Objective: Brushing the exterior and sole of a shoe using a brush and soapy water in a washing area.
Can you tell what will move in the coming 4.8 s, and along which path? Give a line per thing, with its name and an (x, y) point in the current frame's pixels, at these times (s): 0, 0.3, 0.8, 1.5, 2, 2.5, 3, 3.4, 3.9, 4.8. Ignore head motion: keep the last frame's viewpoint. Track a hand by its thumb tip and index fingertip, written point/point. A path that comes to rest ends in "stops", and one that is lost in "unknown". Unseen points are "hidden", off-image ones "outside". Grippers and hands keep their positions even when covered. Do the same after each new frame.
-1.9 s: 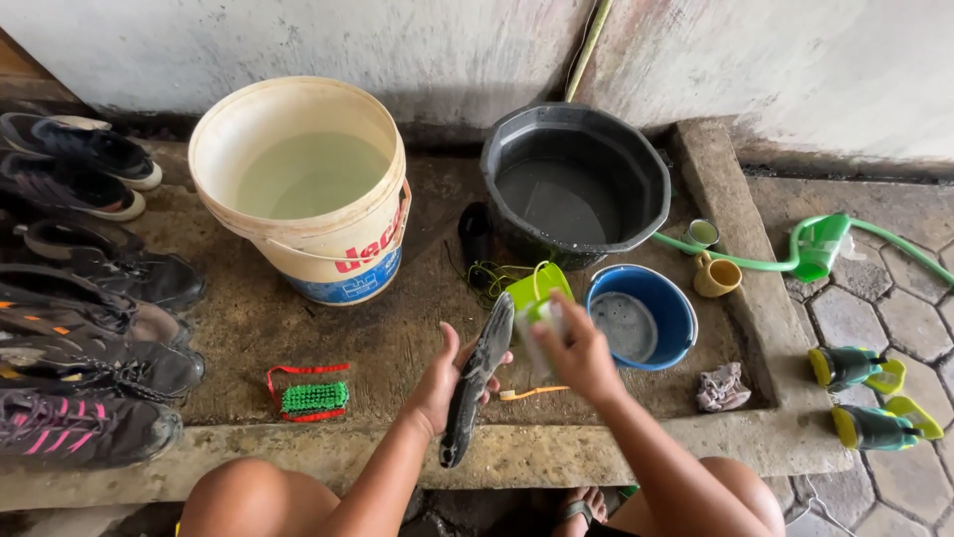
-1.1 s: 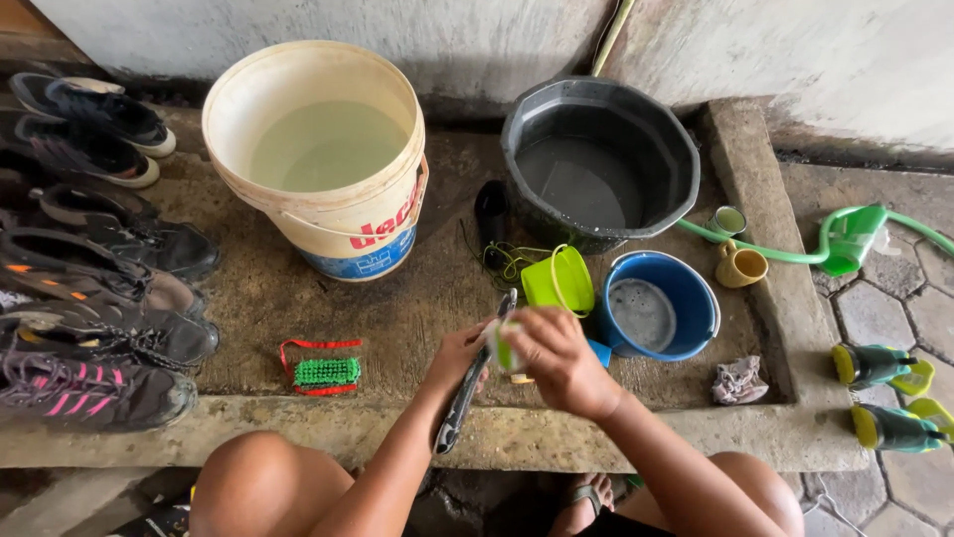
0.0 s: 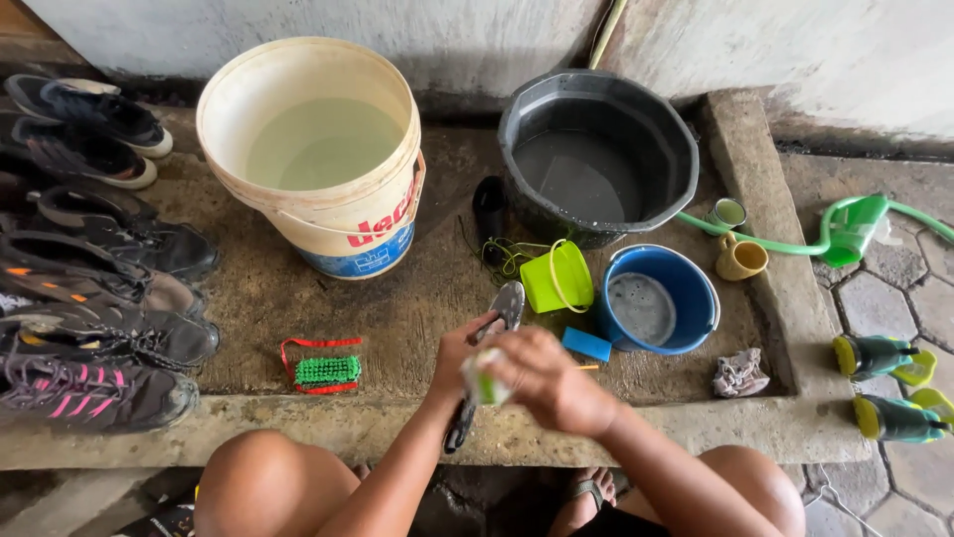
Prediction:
black shoe insole: (483, 362) (486, 358) (492, 354) (504, 384) (497, 388) (496, 392) (499, 356) (510, 333) (503, 322) (507, 322)
green and white scrub brush: (486, 379) (477, 400) (540, 316) (550, 295) (526, 321) (504, 352) (552, 342) (548, 322) (536, 317) (547, 311)
left hand: (506, 330)/(500, 315) (508, 327)/(500, 314) (496, 331)/(472, 292) (530, 389)/(531, 329) (523, 381)/(521, 319) (521, 381)/(522, 340) (518, 346)/(493, 298) (474, 305)/(521, 362) (454, 307)/(512, 327) (495, 312)/(509, 347)
right hand: (495, 393)/(479, 364) (479, 424)/(462, 387) (536, 344)/(537, 292) (545, 319)/(545, 274) (525, 339)/(526, 300) (494, 378)/(493, 330) (554, 317)/(544, 286) (549, 319)/(553, 277) (529, 332)/(528, 293) (535, 332)/(535, 298)

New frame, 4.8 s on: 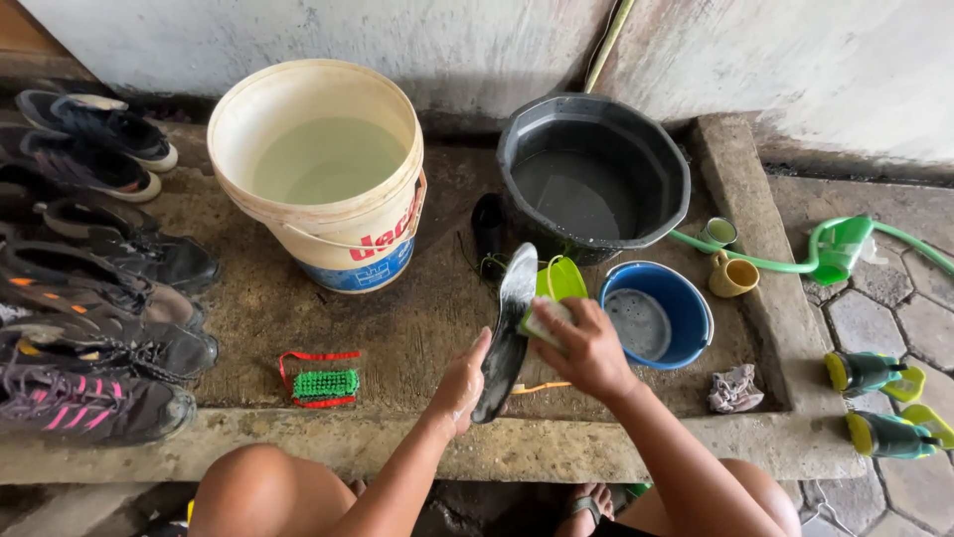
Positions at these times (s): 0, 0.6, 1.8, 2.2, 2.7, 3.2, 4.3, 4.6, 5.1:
black shoe insole: (507, 333) (510, 337) (502, 322) (498, 318) (497, 316) (499, 340) (516, 352) (510, 322) (505, 323)
green and white scrub brush: (546, 322) (483, 410) (530, 331) (529, 342) (544, 310) (533, 318) (528, 332) (511, 354) (518, 372)
left hand: (495, 323)/(508, 358) (453, 316)/(516, 343) (481, 308)/(515, 342) (479, 310)/(508, 343) (496, 321)/(494, 308) (501, 343)/(508, 320) (494, 401)/(525, 354) (481, 338)/(526, 335) (477, 339)/(502, 350)
right hand: (534, 343)/(534, 309) (484, 441)/(462, 410) (523, 360)/(519, 320) (525, 367)/(512, 336) (541, 341)/(547, 292) (528, 344)/(540, 294) (522, 350)/(528, 309) (507, 363)/(518, 319) (512, 375)/(532, 332)

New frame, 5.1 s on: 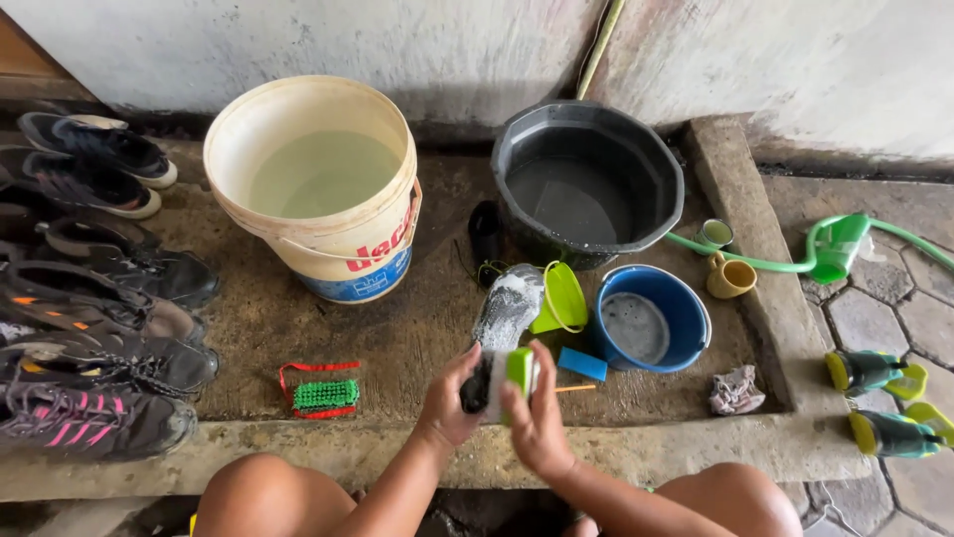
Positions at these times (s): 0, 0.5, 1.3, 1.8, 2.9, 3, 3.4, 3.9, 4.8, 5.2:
black shoe insole: (499, 331) (498, 331) (501, 320) (503, 353) (493, 403) (487, 405) (477, 409) (501, 374) (494, 410) (489, 386)
green and white scrub brush: (514, 380) (528, 348) (518, 374) (522, 331) (530, 333) (505, 365) (506, 379) (532, 340) (553, 325) (547, 355)
left hand: (472, 349)/(497, 359) (476, 346)/(500, 349) (480, 352)/(483, 341) (488, 359)/(496, 371) (520, 386)/(520, 361) (514, 390)/(517, 366) (503, 397)/(512, 365) (494, 389)/(505, 366) (521, 398)/(525, 371) (509, 368)/(501, 340)
right hand: (507, 384)/(528, 340) (524, 355)/(542, 316) (509, 375)/(528, 332) (518, 344)/(541, 306) (509, 348)/(532, 298) (491, 384)/(502, 330) (490, 399)/(497, 345) (521, 358)/(528, 316) (536, 324)/(553, 289) (522, 361)/(538, 331)

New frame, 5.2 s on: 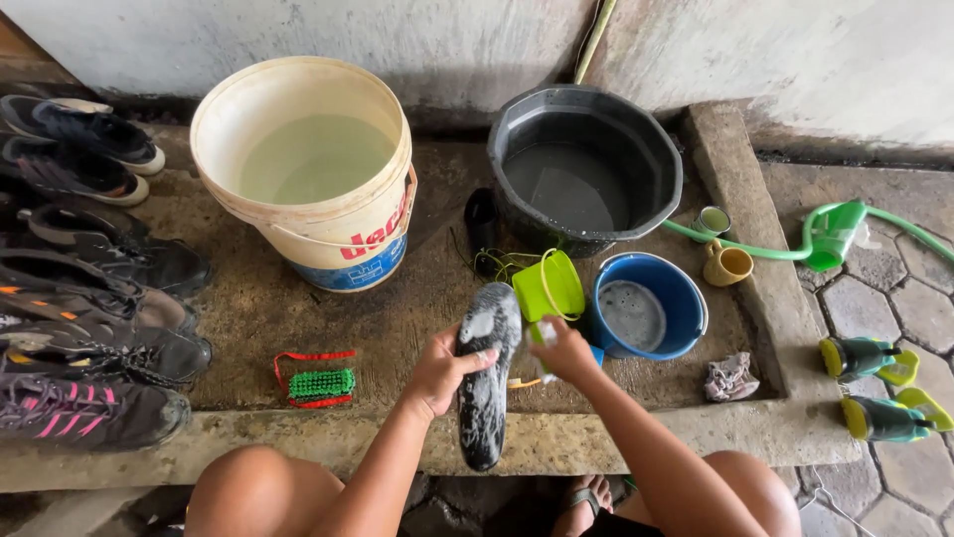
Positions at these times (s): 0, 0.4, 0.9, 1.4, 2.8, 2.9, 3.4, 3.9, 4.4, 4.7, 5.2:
black shoe insole: (486, 374) (450, 334) (450, 314) (423, 353) (479, 329) (487, 336) (509, 348) (454, 334) (468, 352) (469, 333) (434, 311)
green and white scrub brush: (544, 343) (536, 398) stops
small lime green bucket: (549, 286) (547, 283) (547, 289) (493, 217) (492, 287) (510, 303) (564, 307) (557, 312) (543, 317) (538, 321) (539, 323)
left hand: (505, 356)/(497, 328) (455, 332)/(446, 327) (455, 328)/(451, 324) (427, 363)/(430, 364) (483, 339)/(472, 340) (485, 347)/(486, 331) (508, 361)/(502, 344) (433, 312)/(400, 314) (465, 318)/(480, 331) (456, 310)/(467, 321) (459, 314)/(446, 316)
right hand: (519, 349)/(535, 319) (550, 321)/(580, 303) (549, 316)/(561, 320) (577, 258)/(605, 219) (548, 277)/(548, 244) (565, 295)/(563, 261) (599, 310)/(597, 273) (587, 317)/(591, 280) (577, 322)/(580, 286) (570, 331)/(565, 295) (566, 339)/(573, 327)

